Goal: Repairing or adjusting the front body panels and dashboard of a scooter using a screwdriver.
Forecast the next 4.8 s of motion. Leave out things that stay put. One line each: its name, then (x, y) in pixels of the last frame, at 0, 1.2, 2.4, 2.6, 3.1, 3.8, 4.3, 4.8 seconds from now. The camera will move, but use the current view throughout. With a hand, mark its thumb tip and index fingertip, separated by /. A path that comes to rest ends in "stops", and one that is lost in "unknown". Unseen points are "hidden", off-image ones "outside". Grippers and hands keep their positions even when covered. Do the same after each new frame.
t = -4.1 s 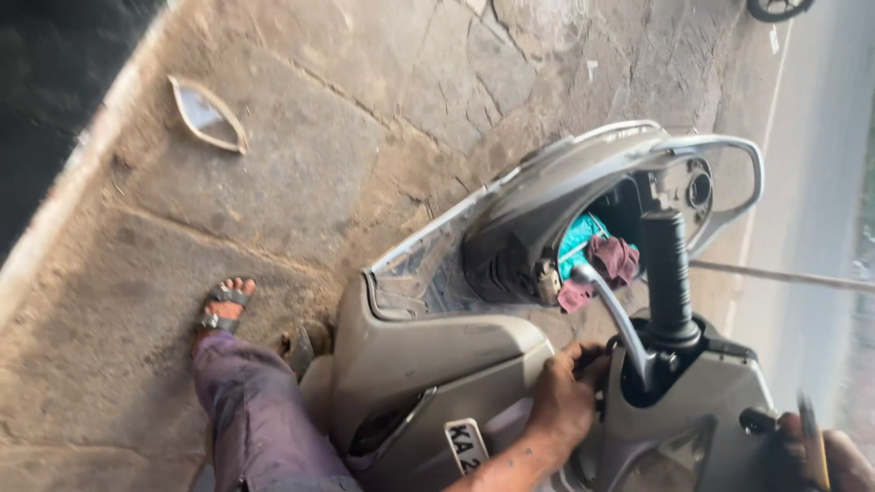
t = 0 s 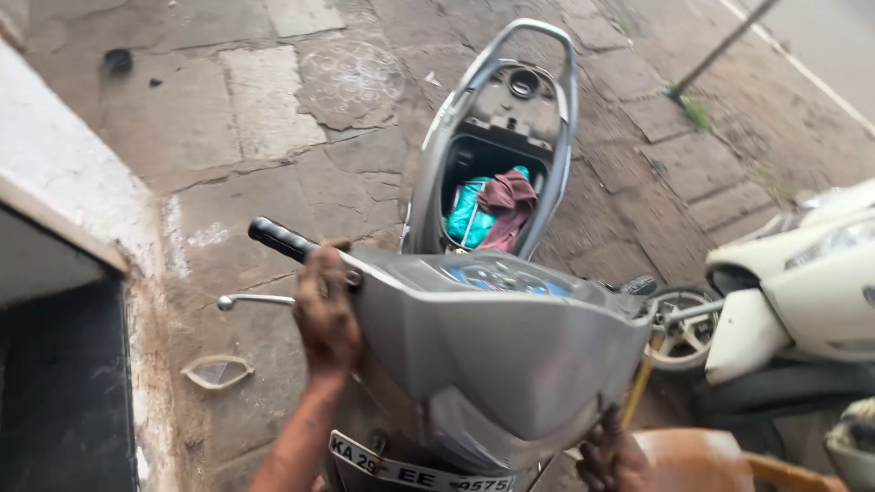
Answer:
long yellow screwdriver with green handle: (632, 399) outside (632, 434) (653, 443) (674, 333) (646, 263) (565, 228) (553, 189)
grey scooter handlebar assembly with speedometer and cover: (485, 335) (627, 447) (571, 424) (559, 411) (631, 382) (638, 310) (593, 292) (618, 246)
left hand: (321, 260)/(341, 250) outside/(752, 449) (706, 483)/(668, 432) (708, 461)/(667, 430) (683, 411)/(627, 396) (626, 312)/(573, 331) (592, 291)/(552, 318) (629, 274)/(594, 308)
right hand: (612, 456)/(597, 449) outside/(668, 478) (601, 460)/(602, 453) (632, 467)/(624, 455) (688, 360)/(655, 359) (654, 274)/(655, 290) (567, 238)/(586, 254) (575, 186)/(554, 208)

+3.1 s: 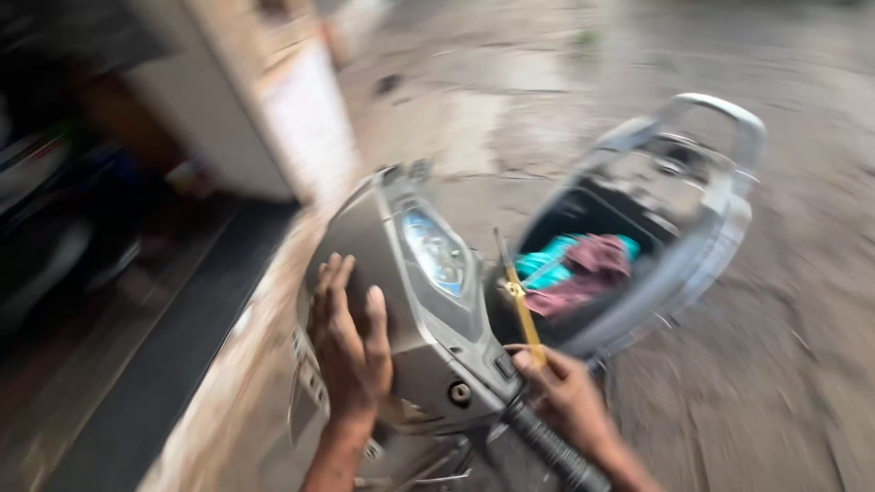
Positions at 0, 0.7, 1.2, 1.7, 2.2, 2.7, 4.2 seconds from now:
long yellow screwdriver with green handle: (532, 339) (528, 254) (486, 202) (456, 146) (479, 90) (437, 51) (421, 149)
grey scooter handlebar assembly with speedometer and cover: (407, 301) (458, 259) (430, 227) (460, 195) (476, 172) (470, 200) (465, 240)
left hand: (378, 296)/(351, 263) (409, 226)/(370, 223) (382, 189)/(348, 195) (404, 182)/(372, 198) (414, 192)/(387, 205) (424, 197)/(402, 192) (429, 182)/(376, 209)
right hand: (521, 362)/(507, 356) (518, 258)/(527, 283) (477, 207)/(492, 231) (465, 144)/(458, 166) (483, 94)/(449, 101) (454, 75)/(452, 73) (420, 150)/(436, 167)

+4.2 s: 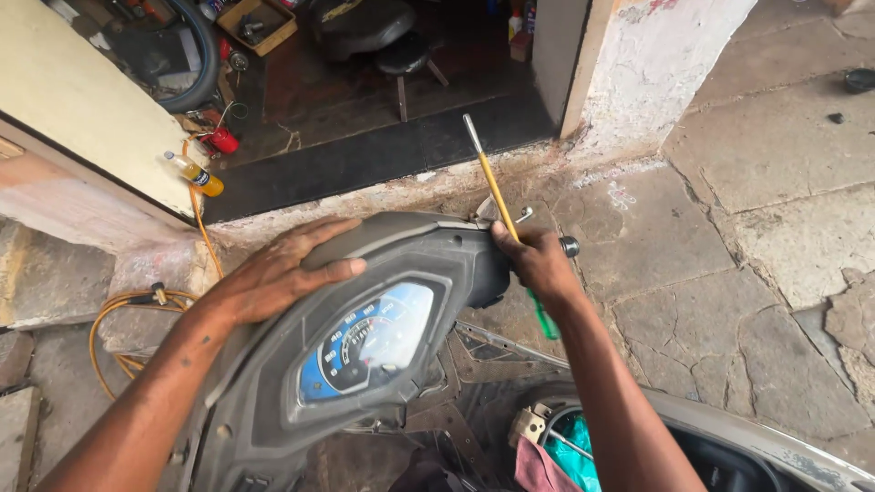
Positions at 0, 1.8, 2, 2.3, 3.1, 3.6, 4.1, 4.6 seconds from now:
long yellow screwdriver with green handle: (510, 227) (488, 227) (509, 210) (505, 201) (477, 200) (464, 203) (411, 204) (353, 258)
grey scooter handlebar assembly with speedometer and cover: (349, 342) (352, 356) (381, 329) (358, 315) (342, 320) (342, 327) (340, 308) (319, 325)
right hand: (499, 227)/(504, 256) (484, 240)/(495, 248) (499, 228)/(496, 233) (483, 217)/(502, 215) (461, 212)/(470, 206) (456, 222)/(460, 209) (384, 233)/(398, 210) (347, 267)/(317, 234)

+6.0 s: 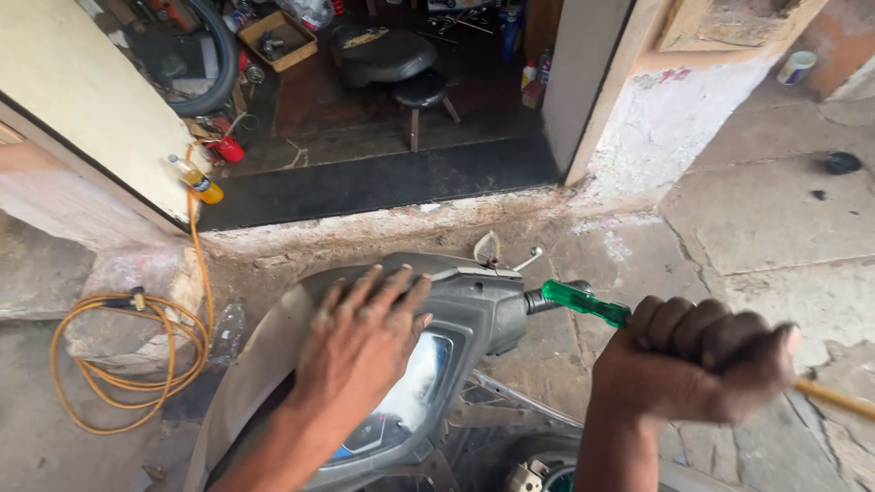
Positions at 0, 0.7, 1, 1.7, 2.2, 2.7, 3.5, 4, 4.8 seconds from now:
long yellow screwdriver with green handle: (766, 372) (732, 330) (658, 259) (383, 293) (365, 309) (322, 371) (253, 408) (229, 425) (464, 487)
grey scooter handlebar assembly with speedometer and cover: (372, 372) (396, 354) (385, 365) (369, 368) (360, 380) (356, 371) (348, 380) (327, 396) (332, 352)
left hand: (420, 320)/(415, 277) (418, 299)/(438, 257) (408, 304)/(433, 265) (331, 333)/(334, 304) (255, 439)/(221, 409) (238, 445)/(214, 418) outside/(169, 489) outside/(163, 489) (246, 451)/(224, 399)
right hand: (778, 339)/(698, 363) (694, 276)/(646, 292) (653, 212)/(616, 251) (398, 298)/(374, 279) (367, 320)/(339, 300) (321, 350)/(290, 335) (240, 428)/(229, 384) (234, 420)/(203, 411) outside

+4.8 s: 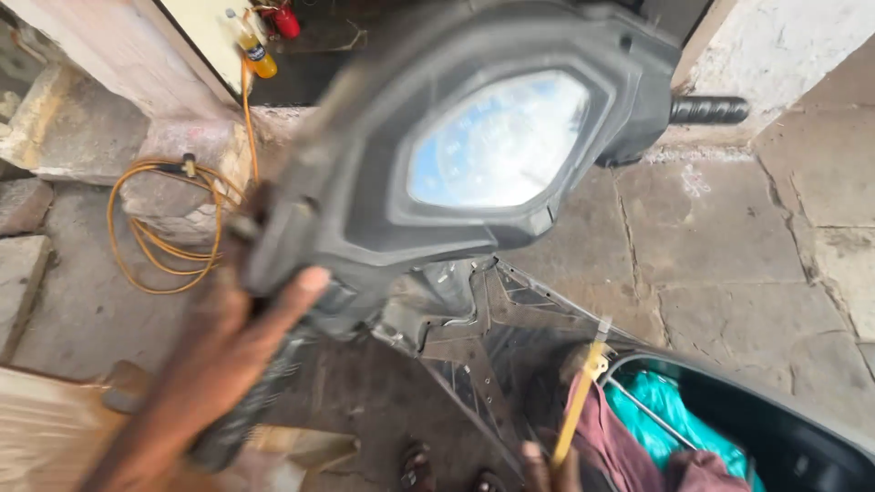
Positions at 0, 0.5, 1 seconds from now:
grey scooter handlebar assembly with speedometer and cover: (465, 144) (499, 175) (529, 309)
left hand: (317, 276)/(280, 209) (354, 188)/(346, 196) (402, 285)/(377, 264)

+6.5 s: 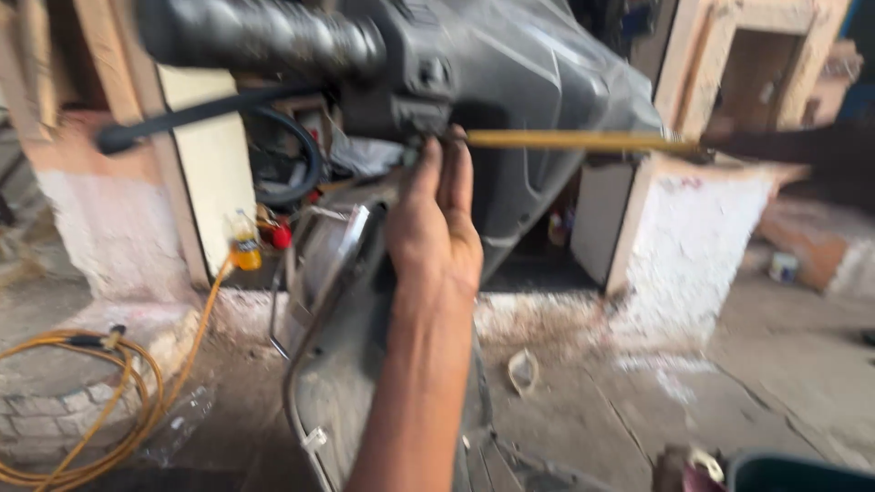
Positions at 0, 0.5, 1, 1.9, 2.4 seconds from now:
long yellow screwdriver with green handle: (643, 142) (641, 98) (662, 138) (608, 207) (680, 228)
left hand: (429, 151)/(435, 141) (426, 147)/(435, 137) (499, 126)/(528, 128) (486, 138)/(480, 137) (565, 196)/(575, 209)

